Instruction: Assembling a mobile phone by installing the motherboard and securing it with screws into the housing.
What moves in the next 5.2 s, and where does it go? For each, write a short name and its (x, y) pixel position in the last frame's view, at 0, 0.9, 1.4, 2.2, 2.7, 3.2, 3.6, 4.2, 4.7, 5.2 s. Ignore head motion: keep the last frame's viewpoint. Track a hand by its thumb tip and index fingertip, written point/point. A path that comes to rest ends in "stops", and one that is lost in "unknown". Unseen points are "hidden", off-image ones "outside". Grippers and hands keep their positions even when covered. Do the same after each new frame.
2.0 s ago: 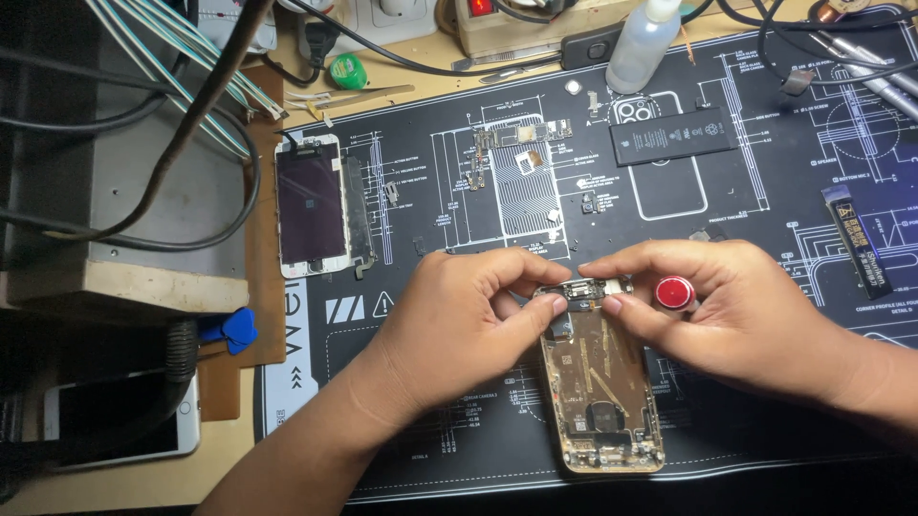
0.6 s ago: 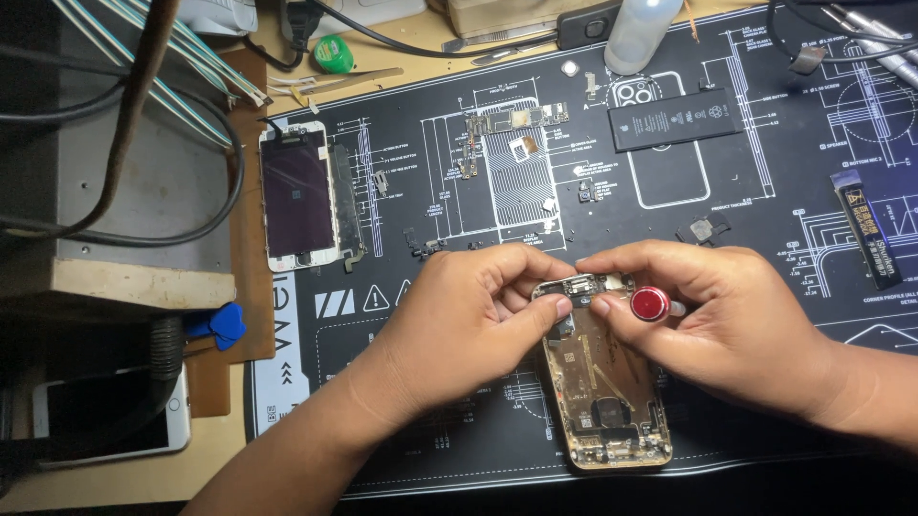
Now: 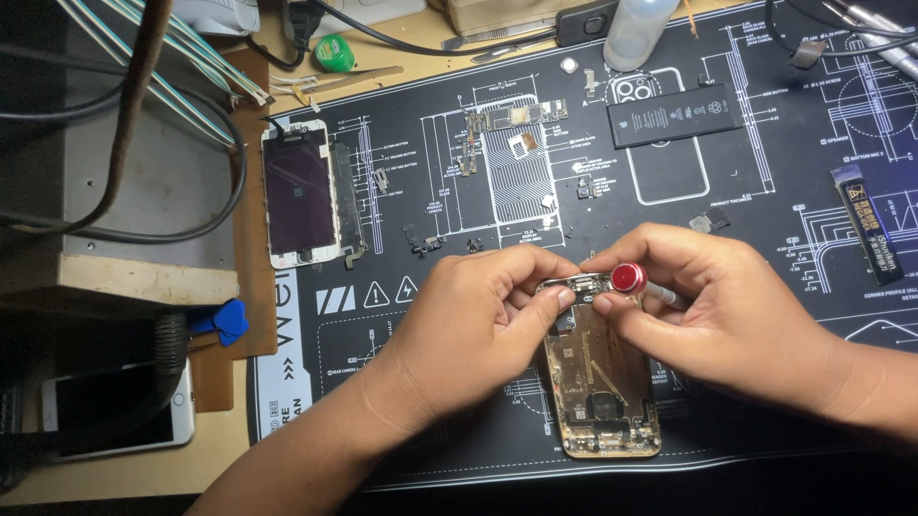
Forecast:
gold phone housing: (600, 367) (596, 367) (589, 372) (540, 325) (511, 366) (504, 362) stops
silver screwdriver with red cap: (653, 290) (663, 295) (656, 300) (765, 226) (787, 140) (696, 182) (686, 184) (685, 198) (685, 196) (693, 189)
left hand: (567, 297)/(579, 288) (562, 299)/(586, 279) (561, 299)/(580, 289) (546, 382)/(549, 254) (504, 404)/(551, 316) (506, 404)/(528, 324) stops
right hand: (597, 308)/(589, 287) (607, 310)/(607, 294) (605, 315)/(595, 299) (741, 229)/(719, 218) (761, 146)/(747, 113) (670, 200)/(731, 83) (661, 206)/(704, 100) (643, 217)/(693, 109) (646, 213)/(702, 102) (655, 209)/(724, 108)

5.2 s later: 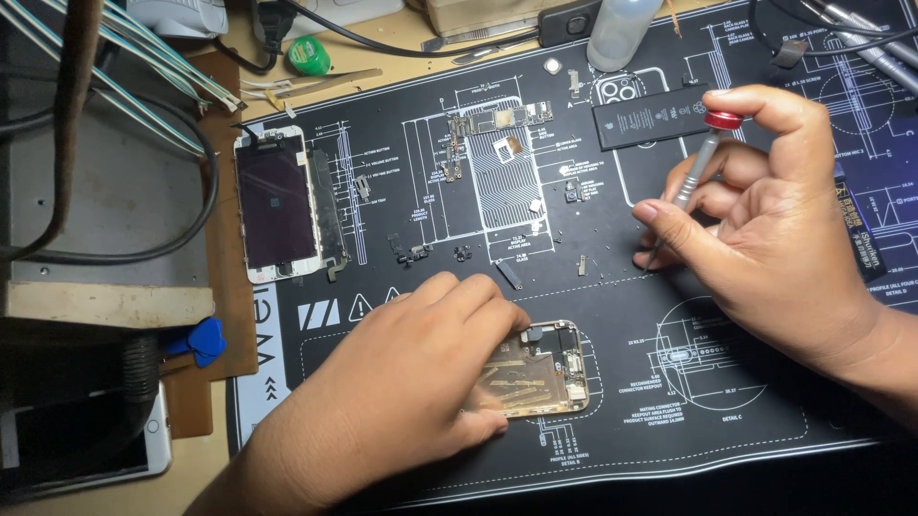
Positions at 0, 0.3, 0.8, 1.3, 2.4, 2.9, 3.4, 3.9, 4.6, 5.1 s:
silver screwdriver with red cap: (684, 193) (687, 191) (684, 187) (673, 248) (679, 268) (672, 269) stops
left hand: (496, 419)/(516, 336) (498, 417)/(515, 336) (497, 420)/(516, 337) (582, 366)/(579, 335) (607, 343)/(571, 348) (610, 348)/(577, 349) (606, 345)/(567, 350) (610, 350)/(575, 355) (611, 353)/(586, 358) (609, 354)/(589, 358)
right hand: (646, 215)/(714, 111) (650, 213)/(724, 107) (662, 203)/(724, 98) (678, 265)/(721, 148) (664, 291)/(743, 197) (660, 293)/(729, 198) (656, 292)/(727, 196) (658, 293)/(727, 199) (658, 297)/(723, 196) (658, 295)/(717, 192)

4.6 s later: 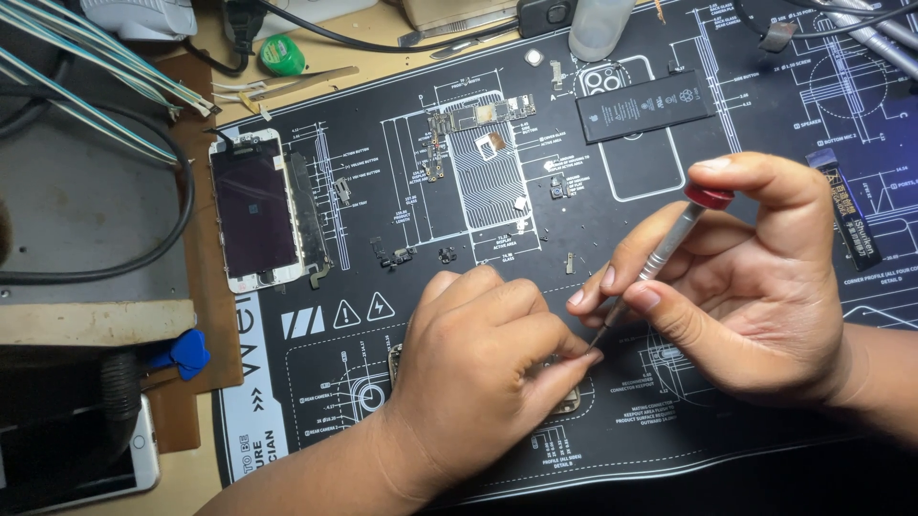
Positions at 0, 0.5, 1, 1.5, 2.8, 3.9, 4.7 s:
silver screwdriver with red cap: (650, 269) (648, 269) (649, 271) (664, 242) (631, 253) (647, 239) (624, 355)
left hand: (597, 352)/(570, 359) (595, 353)/(574, 359) (600, 360)/(572, 357) (583, 343)/(565, 349) (576, 334)/(554, 336) (534, 337)/(508, 319) (490, 432)/(475, 346)
right hand: (641, 295)/(703, 189) (641, 293)/(697, 186) (643, 295)/(700, 187) (651, 262)/(729, 149) (621, 275)/(684, 174) (638, 252)/(720, 158) (615, 361)/(664, 334)

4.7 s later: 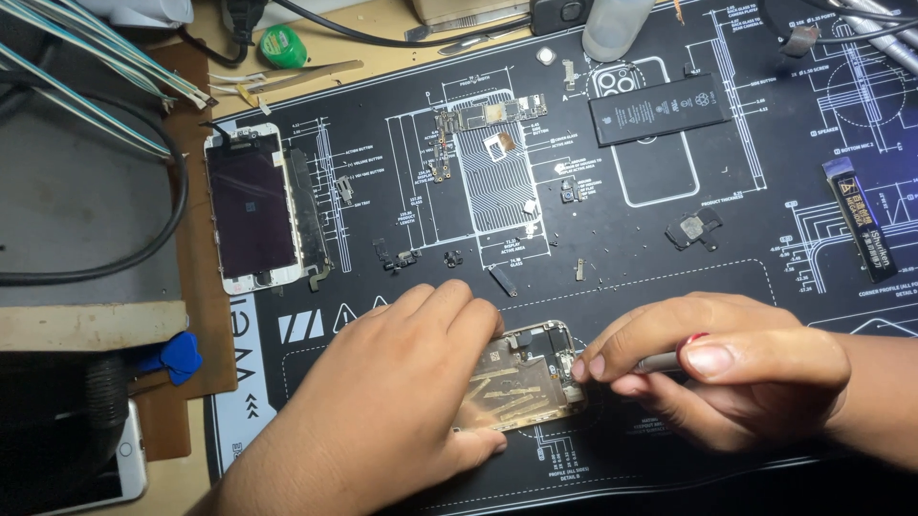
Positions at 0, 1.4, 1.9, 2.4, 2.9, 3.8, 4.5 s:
gold phone housing: (491, 384) (490, 380) (488, 382) (493, 380) (493, 379) (469, 403) (496, 376)
silver screwdriver with red cap: (645, 365) (610, 419) (620, 414) (620, 406) (625, 405) (585, 420) (608, 400)
left hand: (496, 440)/(482, 351) (496, 437)/(460, 371) (496, 434)/(460, 370) (496, 434)/(460, 369) (494, 426)/(465, 363) (466, 450)/(461, 358) (503, 438)/(478, 334)
right hand: (633, 370)/(693, 345) (635, 484)/(578, 405) (654, 459)/(576, 399) (658, 449)/(602, 383) (666, 447)/(615, 386) (609, 468)/(555, 408) (645, 428)/(584, 385)

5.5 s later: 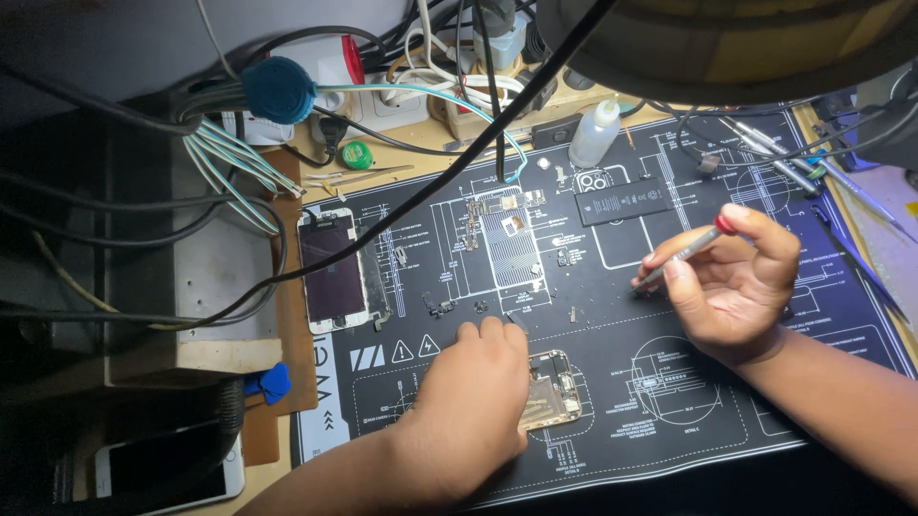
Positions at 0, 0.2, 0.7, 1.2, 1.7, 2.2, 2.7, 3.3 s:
silver screwdriver with red cap: (681, 257) (655, 279) (641, 277) (641, 274) (638, 252) (634, 252) (634, 249) (654, 271)
right hand: (672, 268)/(729, 219) (645, 291)/(684, 249) (635, 290)/(663, 240) (637, 287)/(667, 235) (630, 260)/(655, 193) (626, 259)/(650, 190) (624, 258)/(651, 190) (645, 281)/(693, 226)

